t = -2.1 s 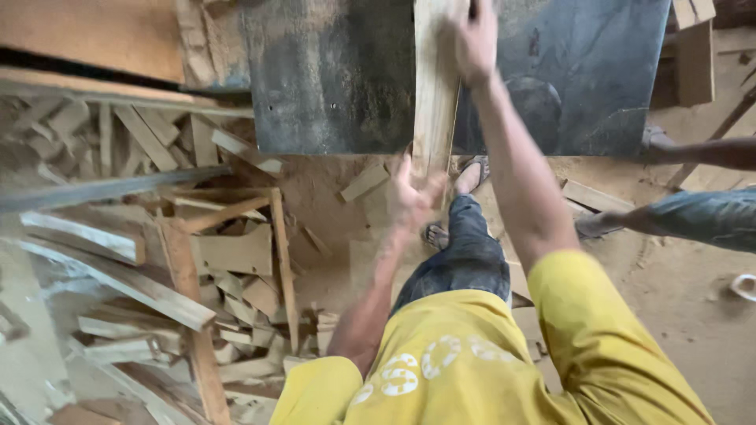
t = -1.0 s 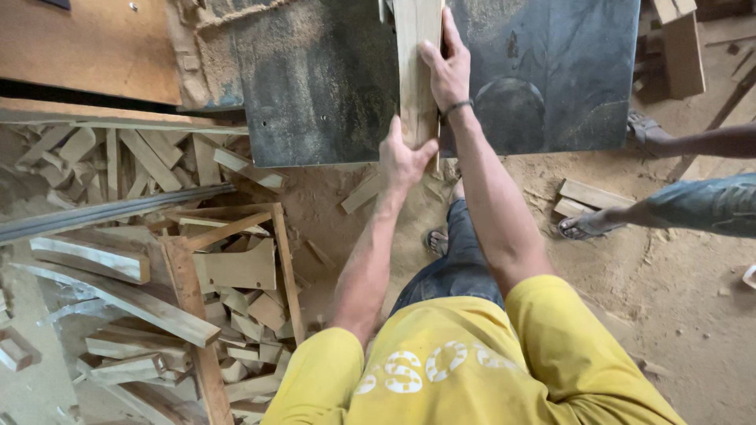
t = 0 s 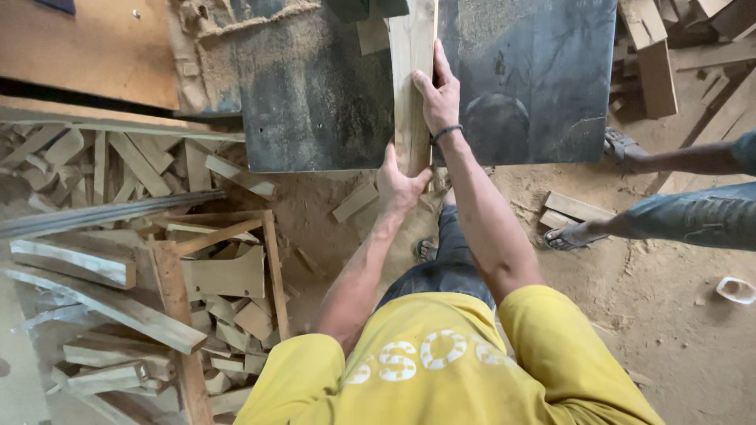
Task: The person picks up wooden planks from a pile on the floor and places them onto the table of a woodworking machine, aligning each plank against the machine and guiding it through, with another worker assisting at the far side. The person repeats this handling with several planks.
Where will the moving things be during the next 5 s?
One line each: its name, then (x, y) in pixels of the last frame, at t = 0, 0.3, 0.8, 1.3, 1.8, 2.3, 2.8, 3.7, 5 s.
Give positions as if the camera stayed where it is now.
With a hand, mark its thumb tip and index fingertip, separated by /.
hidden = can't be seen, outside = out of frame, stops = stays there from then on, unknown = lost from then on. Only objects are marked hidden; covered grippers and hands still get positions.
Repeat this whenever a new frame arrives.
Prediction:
long pale tapered wooden plank: (412, 61) (412, 56) (412, 46) (410, 48) (409, 48) (411, 43) (410, 43) (408, 50) (409, 40)
right hand: (415, 69)/(438, 31) (413, 56)/(434, 14) (415, 67)/(438, 31) (415, 67)/(436, 31) (415, 57)/(437, 20) (415, 56)/(436, 18) (415, 55)/(437, 18) (414, 50)/(436, 13) (415, 34)/outside

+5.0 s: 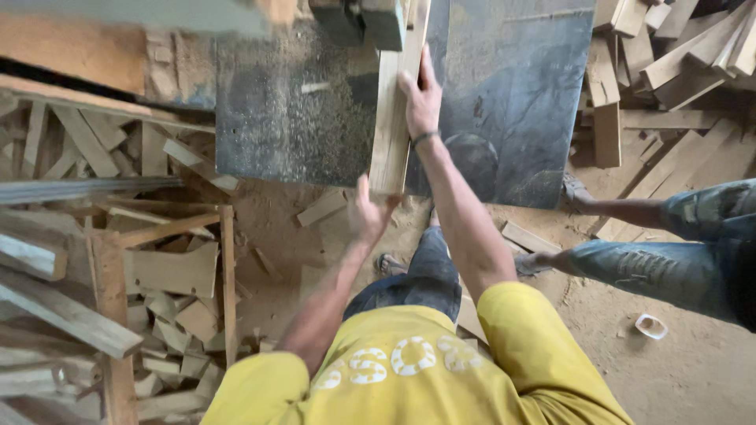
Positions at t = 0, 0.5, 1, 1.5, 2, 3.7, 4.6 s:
long pale tapered wooden plank: (396, 73) (399, 75) (397, 63) (396, 66) (395, 67) (403, 116) (414, 182)
left hand: (407, 194)/(376, 171) (402, 200)/(370, 177) (405, 184)/(377, 164) (402, 179)/(380, 163) (389, 174)/(372, 159) (390, 203)/(388, 180) (361, 282)/(364, 263)
right hand: (403, 68)/(429, 36) (401, 77)/(425, 45) (401, 59)/(428, 24) (400, 54)/(426, 18) (402, 47)/(428, 13) (416, 74)/(423, 48) (430, 216)/(441, 197)

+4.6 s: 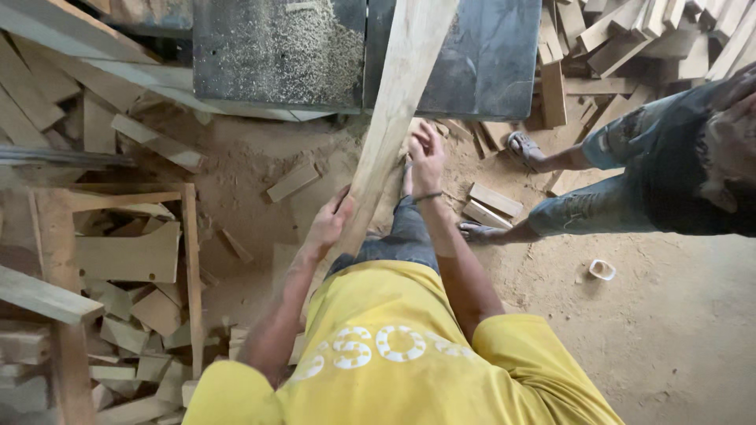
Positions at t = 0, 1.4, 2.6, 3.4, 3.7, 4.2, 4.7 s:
long pale tapered wooden plank: (399, 94) (376, 163) (390, 118) (387, 113) (387, 109) (386, 103) (383, 102)
left hand: (351, 199)/(352, 186) (356, 254)/(348, 229) (379, 208)/(376, 194) (375, 208)/(372, 194) (375, 204)/(373, 190) (375, 197)/(377, 185) (371, 204)/(373, 190)
right hand: (413, 138)/(421, 122) (347, 184)/(334, 166) (392, 69)/(404, 37) (391, 68)/(404, 36) (390, 67)/(402, 34) (389, 62)/(402, 31) (387, 70)/(400, 40)

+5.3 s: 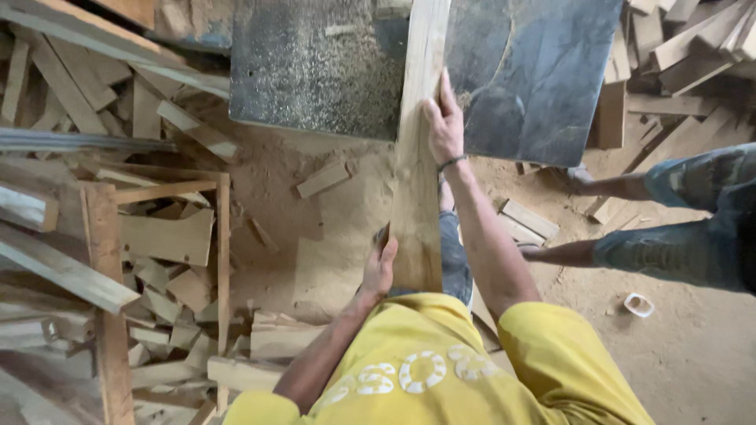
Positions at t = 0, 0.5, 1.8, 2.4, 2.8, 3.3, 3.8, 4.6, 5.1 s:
long pale tapered wooden plank: (417, 139) (419, 135) (421, 122) (421, 122) (421, 122) (425, 115) (421, 112) (424, 90) (422, 97)
left hand: (393, 241)/(394, 223) (392, 234)/(394, 217) (395, 218)/(393, 204) (396, 214)/(401, 201) (396, 216)/(400, 203) (399, 206)/(401, 194) (396, 209)/(401, 196) (399, 178)/(403, 166) (395, 192)/(397, 179)
right hand: (428, 100)/(445, 68) (429, 94)/(449, 61) (429, 70)/(450, 35) (430, 68)/(451, 33) (429, 71)/(449, 37) (431, 51)/(452, 15) (431, 61)/(452, 28) (433, 19)/outside (432, 38)/(454, 4)

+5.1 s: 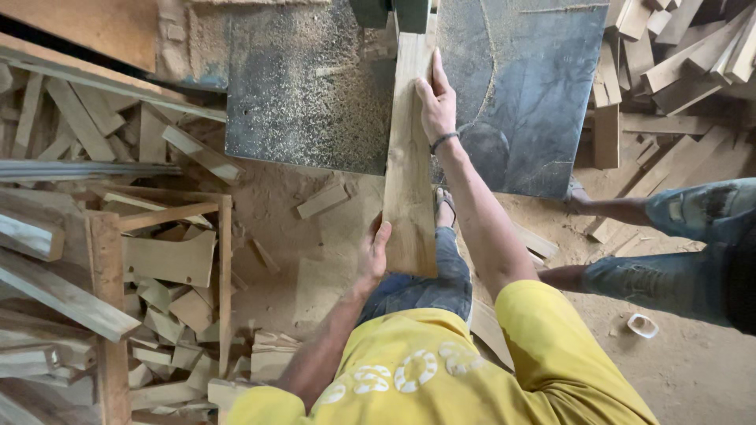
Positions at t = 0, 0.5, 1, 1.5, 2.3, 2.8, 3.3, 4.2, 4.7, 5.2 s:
long pale tapered wooden plank: (410, 132) (410, 136) (411, 118) (410, 119) (409, 123) (409, 121) (410, 111) (411, 112) (409, 106) (410, 102)
left hand: (385, 224)/(388, 209) (385, 230)/(388, 216) (388, 203)/(392, 192) (383, 208)/(388, 196) (383, 213)/(387, 200) (382, 210)/(387, 198) (386, 192)/(391, 184) (385, 193)/(390, 185) (383, 184)/(386, 179) (394, 192)/(382, 175)
right hand: (418, 77)/(439, 44) (418, 86)/(438, 53) (419, 49)/(443, 13) (416, 56)/(440, 23) (419, 64)/(441, 32) (418, 59)/(441, 24) (419, 34)/outside (418, 34)/outside (420, 23)/outside unknown

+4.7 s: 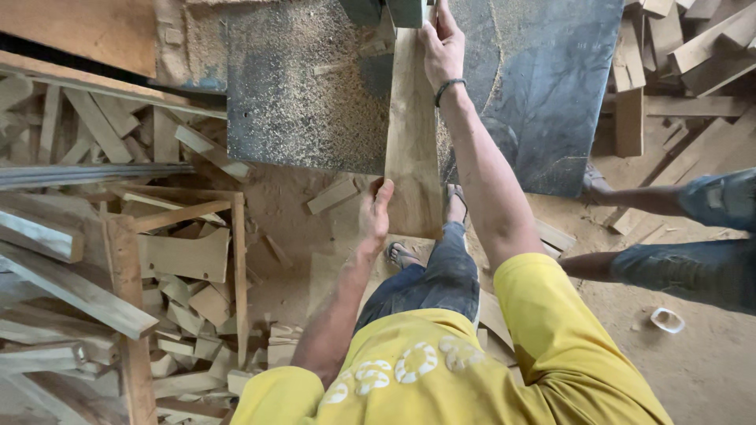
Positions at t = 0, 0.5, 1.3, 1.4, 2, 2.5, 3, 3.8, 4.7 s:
long pale tapered wooden plank: (412, 100) (412, 96) (411, 90) (412, 91) (411, 84) (411, 91) (411, 84) (413, 85) (413, 79)
left hand: (387, 183)/(391, 177) (398, 192)/(386, 174) (422, 230)/(375, 178) (422, 227)/(375, 179) (424, 219)/(377, 165) (421, 223)/(374, 176) (424, 212)/(380, 159) (422, 211)/(376, 158) (423, 197)/(381, 147)

